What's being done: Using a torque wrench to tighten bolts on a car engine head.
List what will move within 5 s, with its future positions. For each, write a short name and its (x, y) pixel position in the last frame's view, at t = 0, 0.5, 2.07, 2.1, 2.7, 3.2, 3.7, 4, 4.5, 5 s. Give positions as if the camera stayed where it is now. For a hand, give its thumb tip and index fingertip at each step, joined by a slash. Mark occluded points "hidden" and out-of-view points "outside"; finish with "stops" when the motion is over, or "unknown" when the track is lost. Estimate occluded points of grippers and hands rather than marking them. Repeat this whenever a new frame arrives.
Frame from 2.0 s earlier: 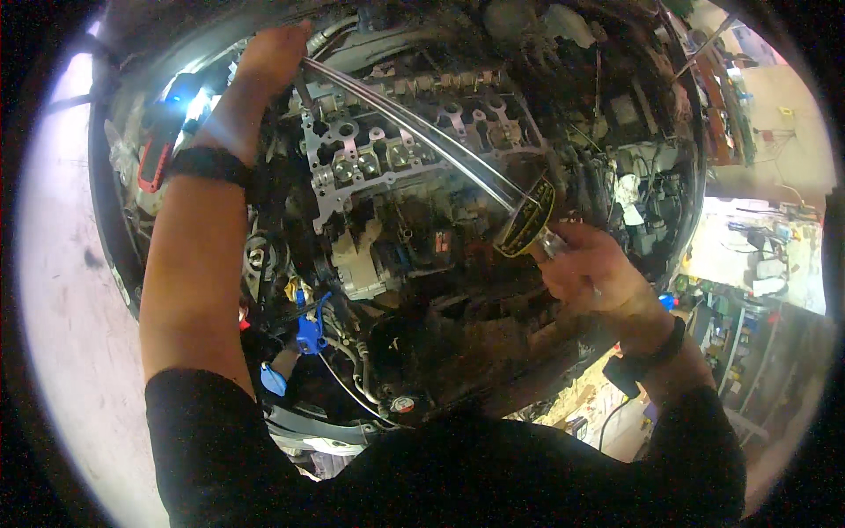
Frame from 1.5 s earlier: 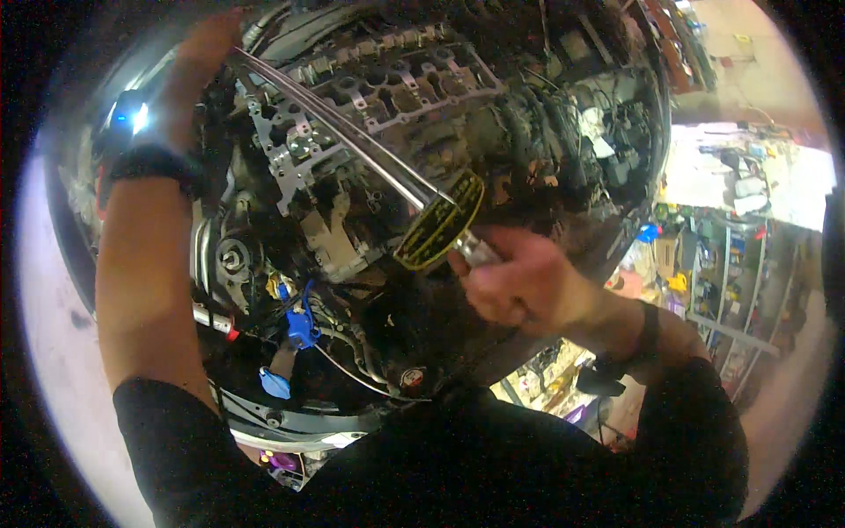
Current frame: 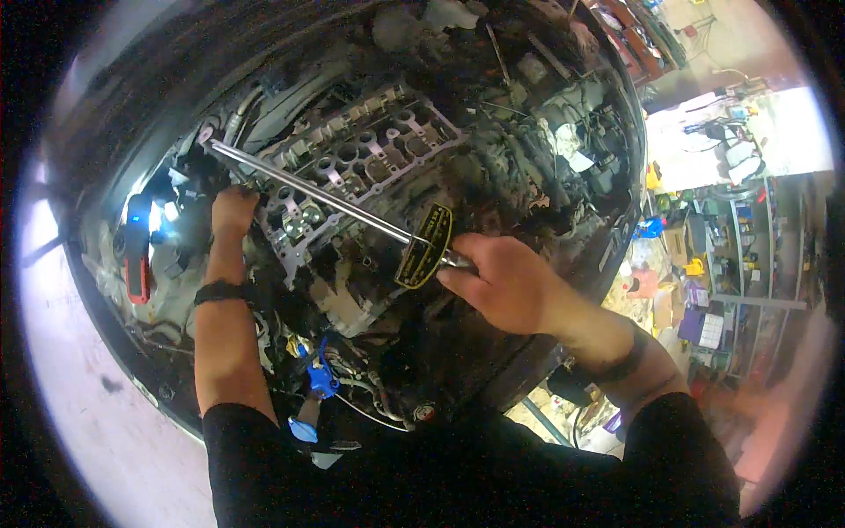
beam torque wrench with extension: (337, 203) (503, 166) (557, 207) (557, 206) (581, 59) (488, 33) (471, 30) (473, 30) (467, 18) (465, 29)
left hand: (256, 194)/(247, 192) (269, 153)/(259, 145) (382, 94)/(361, 89) (379, 96)/(357, 91) (261, 226)/(247, 248) (262, 230)/(244, 248) (257, 238)/(241, 254) (260, 231)/(246, 250) (261, 233)/(245, 253) (283, 187)/(252, 173)
right hand: (446, 273)/(459, 264) (545, 315)/(546, 314) (545, 313)/(547, 316) (545, 313)/(547, 315) (615, 158)/(624, 167) (575, 63)/(582, 49) (557, 48)/(562, 35) (544, 28)/(542, 16) (534, 28)/(532, 14) (557, 43)/(560, 30)

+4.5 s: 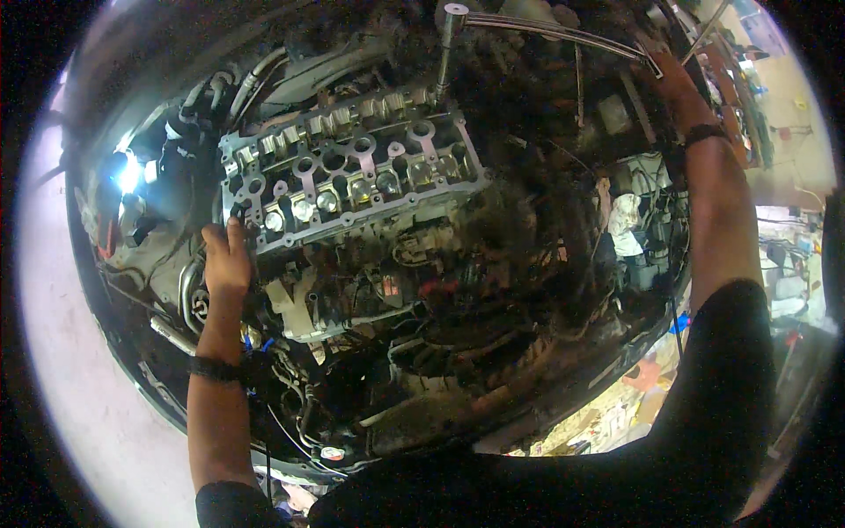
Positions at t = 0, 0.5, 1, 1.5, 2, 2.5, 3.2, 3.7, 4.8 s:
beam torque wrench with extension: (557, 32) (551, 45) (554, 34) (543, 24) (581, 112) (576, 119) (549, 137) (476, 196) (249, 188)
left hand: (231, 221)/(217, 232) (252, 185)/(225, 161) (473, 36)/(450, 27) (463, 27)/(442, 12) (463, 45)/(463, 31) (453, 44)/(455, 38) (206, 235)/(201, 236) (243, 219)/(238, 219) (270, 215)/(267, 217)
right hand: (634, 71)/(637, 54) (656, 99)/(664, 86) (645, 70)/(646, 55) (631, 54)/(635, 31) (665, 229)/(672, 210) (666, 265)/(655, 252) (640, 300)/(627, 302) (495, 371)/(495, 381) (248, 254)/(249, 277)

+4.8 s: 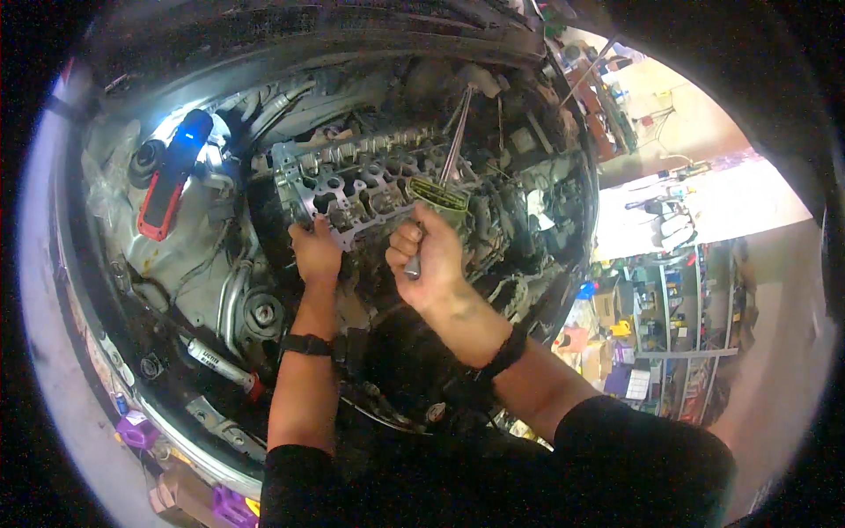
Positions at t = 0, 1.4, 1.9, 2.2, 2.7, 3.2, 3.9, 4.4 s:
beam torque wrench with extension: (452, 156) (558, 230) (537, 250) stops
small metal socket bit: hidden hidden hidden hidden hidden (440, 138) (450, 165) (438, 151)
left hand: (319, 220)/(301, 229) (318, 203)/(283, 204) (423, 129)/(413, 120) (416, 136)/(409, 125) (414, 123)/(401, 119) (450, 142)/(441, 134) (452, 161)/(441, 156) (445, 160)/(436, 152)
right hand: (420, 204)/(420, 221) (551, 311)/(549, 310) (526, 331)/(526, 332) (528, 338)/(525, 335) (525, 339)/(525, 337) (525, 338)/(525, 332) (534, 320)/(535, 324) (531, 322)/(527, 322)

